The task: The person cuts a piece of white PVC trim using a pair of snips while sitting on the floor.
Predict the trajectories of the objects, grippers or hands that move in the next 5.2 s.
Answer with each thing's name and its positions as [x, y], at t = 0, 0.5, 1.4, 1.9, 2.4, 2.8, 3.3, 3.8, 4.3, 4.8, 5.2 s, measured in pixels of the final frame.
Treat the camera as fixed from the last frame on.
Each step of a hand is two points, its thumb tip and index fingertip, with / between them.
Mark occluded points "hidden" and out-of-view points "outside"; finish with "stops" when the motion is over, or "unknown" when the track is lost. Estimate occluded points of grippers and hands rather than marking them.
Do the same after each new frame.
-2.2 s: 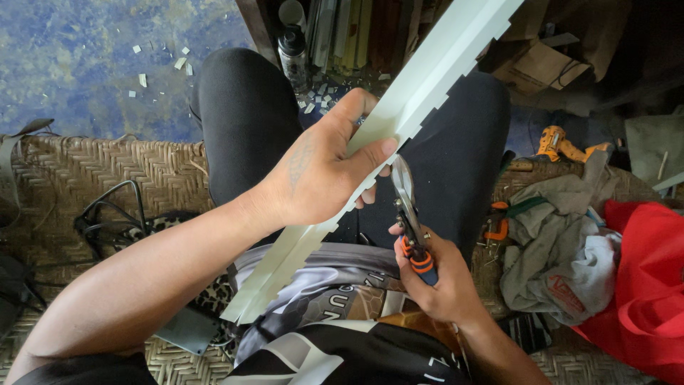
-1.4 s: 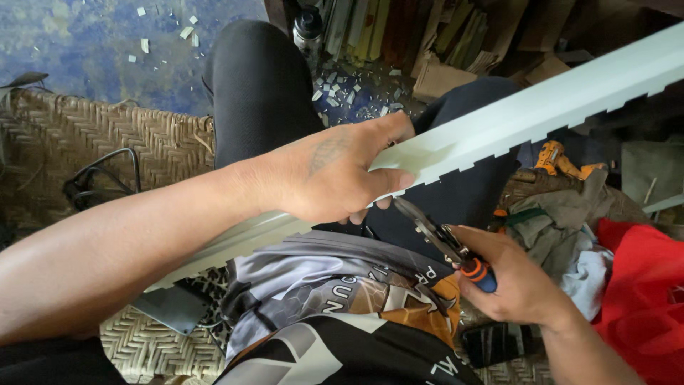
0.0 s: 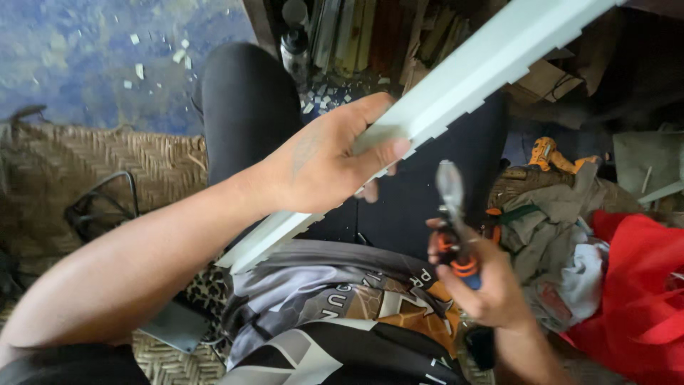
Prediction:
white notched PVC trim strip: [404, 123] [399, 122] [386, 130] [382, 157] [372, 169] [376, 169] [388, 140] [382, 130] [369, 142] [366, 144] [364, 160]
snips with orange and blue handles: [456, 230] [413, 217] [414, 214] [438, 237] [452, 235] [450, 237] [444, 232] [406, 217] [401, 216] [401, 214] [422, 237]
left hand: [408, 143]/[396, 146] [418, 133]/[400, 138] [411, 128]/[396, 136] [400, 169]/[396, 159] [389, 184]/[386, 177] [391, 182]/[393, 171] [392, 141]/[397, 137] [410, 135]/[398, 145] [409, 128]/[398, 145] [405, 127]/[398, 143] [397, 163]/[391, 168]
right hand: [445, 271]/[432, 230] [399, 262]/[392, 220] [396, 256]/[392, 225] [444, 265]/[435, 224] [464, 265]/[443, 222] [465, 265]/[447, 226] [433, 274]/[423, 236] [393, 261]/[385, 223] [388, 261]/[381, 225] [389, 253]/[384, 233] [424, 271]/[417, 237]

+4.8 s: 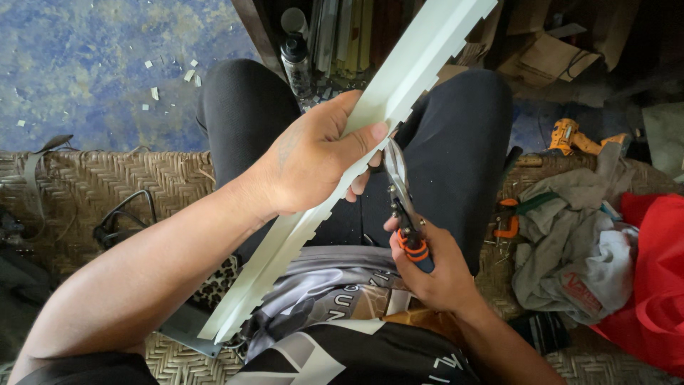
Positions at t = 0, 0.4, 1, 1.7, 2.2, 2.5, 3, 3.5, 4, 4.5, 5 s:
white notched PVC trim strip: [351, 144] [352, 160] [344, 180] [347, 180] [357, 147] [358, 140] [351, 146] [344, 154] [333, 156] [326, 171] [328, 188]
snips with orange and blue handles: [404, 211] [428, 232] [442, 231] [446, 228] [451, 217] [416, 215] [410, 211] [400, 213] [395, 206] [420, 226] [439, 229]
left hand: [385, 124]/[384, 140] [382, 160]/[380, 165] [373, 181]/[376, 179] [376, 178]/[378, 174] [388, 141]/[383, 142] [395, 139]/[387, 132] [389, 133]/[378, 134] [389, 131]/[382, 132] [386, 126]/[387, 119] [371, 158]/[371, 149] [364, 183]/[373, 170]
right hand: [395, 250]/[388, 231] [432, 267]/[423, 233] [458, 258]/[443, 218] [465, 256]/[445, 221] [443, 265]/[429, 226] [409, 264]/[395, 223] [398, 260]/[388, 219] [390, 262]/[380, 221] [385, 252]/[378, 231] [426, 261]/[414, 225] [451, 257]/[438, 217]

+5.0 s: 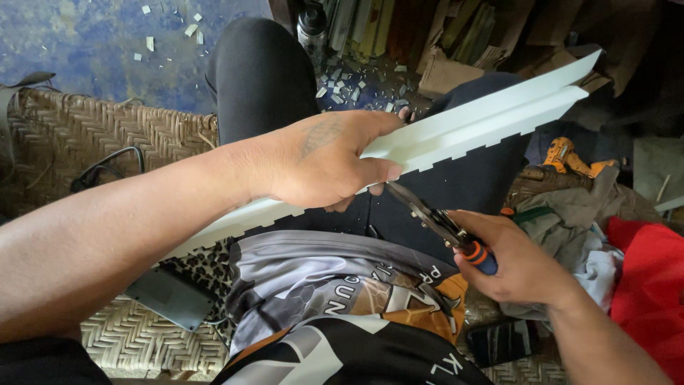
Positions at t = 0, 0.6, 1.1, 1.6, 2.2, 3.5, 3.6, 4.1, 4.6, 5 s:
white notched PVC trim strip: [353, 173] [354, 178] [371, 149] [379, 138] [363, 149] [351, 176] [349, 177] [348, 181] [345, 181] [362, 155]
snips with orange and blue handles: [446, 228] [452, 229] [461, 223] [431, 204] [416, 202] [459, 227] [462, 227] [467, 225] [466, 225] [477, 221]
left hand: [397, 172]/[402, 160] [398, 178]/[397, 171] [418, 142]/[409, 136] [435, 123]/[429, 117] [436, 121]/[431, 117] [410, 171]/[415, 158] [411, 170]/[416, 158] [416, 173]/[407, 169] [408, 178]/[410, 168] [421, 136]/[417, 134]
right hand: [456, 257]/[447, 215] [470, 259]/[452, 215] [464, 262]/[452, 234] [410, 250]/[408, 207] [398, 247]/[394, 207] [473, 259]/[458, 214] [475, 259]/[459, 215] [476, 258]/[462, 214] [479, 256]/[461, 216] [472, 261]/[458, 230]

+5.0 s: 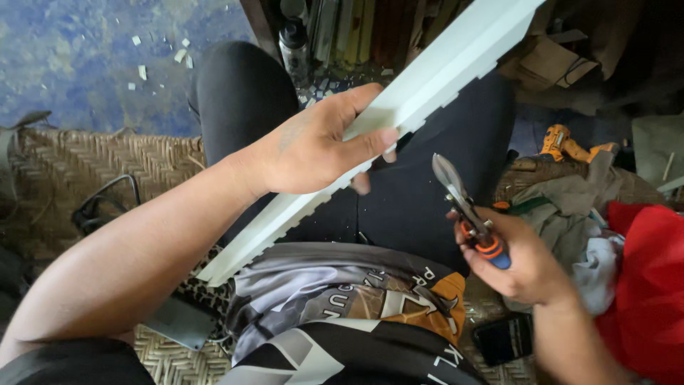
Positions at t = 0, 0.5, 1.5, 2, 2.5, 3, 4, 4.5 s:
white notched PVC trim strip: [342, 158] [338, 153] [327, 168] [318, 168] [312, 190] [312, 197] [324, 171] [319, 185]
snips with orange and blue handles: [469, 214] [419, 201] [402, 193] [427, 201] [449, 221] [453, 220] [459, 219] [412, 201]
left hand: [394, 135]/[394, 134] [406, 122]/[401, 115] [400, 111]/[399, 113] [397, 123]/[395, 121] [386, 172]/[396, 151] [386, 175]/[397, 157] [406, 134]/[400, 132] [410, 122]/[405, 126]
right hand: [468, 254]/[452, 224] [407, 248]/[397, 210] [389, 241]/[383, 212] [424, 244]/[412, 204] [465, 252]/[451, 204] [469, 250]/[447, 205] [459, 259]/[444, 231] [401, 247]/[391, 212]

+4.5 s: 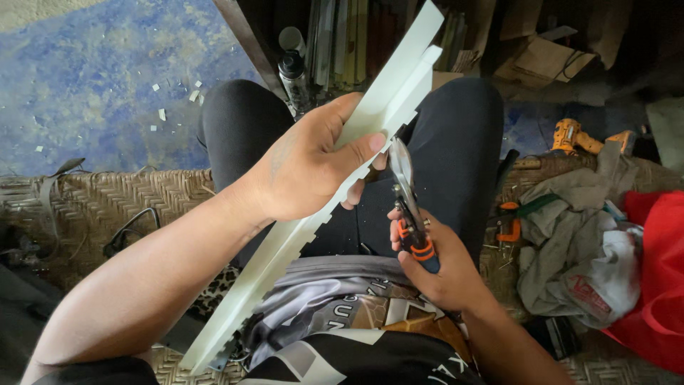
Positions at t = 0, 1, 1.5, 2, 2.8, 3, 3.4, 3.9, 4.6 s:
white notched PVC trim strip: [309, 201] [302, 207] [293, 210] [286, 225] [287, 222] [288, 223] [293, 214] [303, 198] [290, 205]
snips with orange and blue handles: [410, 210] [400, 206] [423, 217] [447, 229] [450, 225] [451, 226] [455, 223] [444, 207] [393, 204]
left hand: [387, 137]/[387, 140] [377, 131]/[383, 136] [379, 142]/[381, 143] [374, 181]/[386, 166] [376, 187]/[380, 181] [377, 187]/[380, 175] [372, 182]/[376, 174] [380, 145]/[373, 144] [380, 130]/[380, 129]
right hand: [403, 256]/[390, 222] [391, 249]/[385, 230] [423, 257]/[407, 222] [461, 258]/[446, 216] [470, 250]/[446, 216] [472, 251]/[447, 213] [480, 251]/[456, 212] [432, 259]/[421, 216] [385, 258]/[373, 214]

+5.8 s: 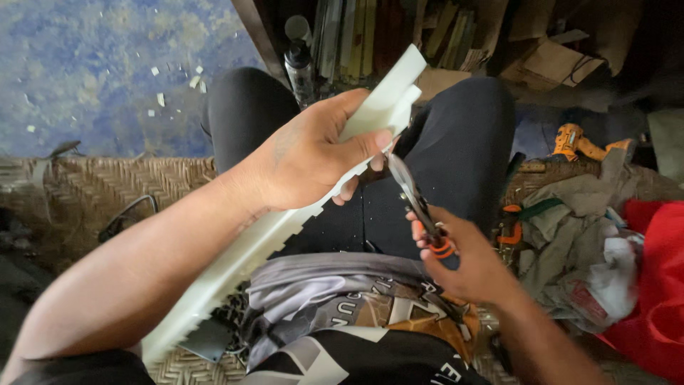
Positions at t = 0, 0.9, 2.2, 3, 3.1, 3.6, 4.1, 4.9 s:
white notched PVC trim strip: [279, 212] [277, 220] [287, 203] hidden hidden outside outside outside
snips with orange and blue handles: [422, 214] [458, 221] [475, 227] [419, 203] [414, 199] [400, 202] [398, 200] [353, 194]
left hand: [392, 136]/[389, 136] [385, 174]/[395, 159] [385, 168]/[391, 156] unknown
right hand: [424, 254]/[410, 216] [472, 253]/[460, 209] [498, 258]/[472, 214] [418, 233]/[407, 212] [411, 233]/[403, 211] [400, 236]/[391, 217] [397, 235]/[385, 220] [404, 193]/[394, 178]

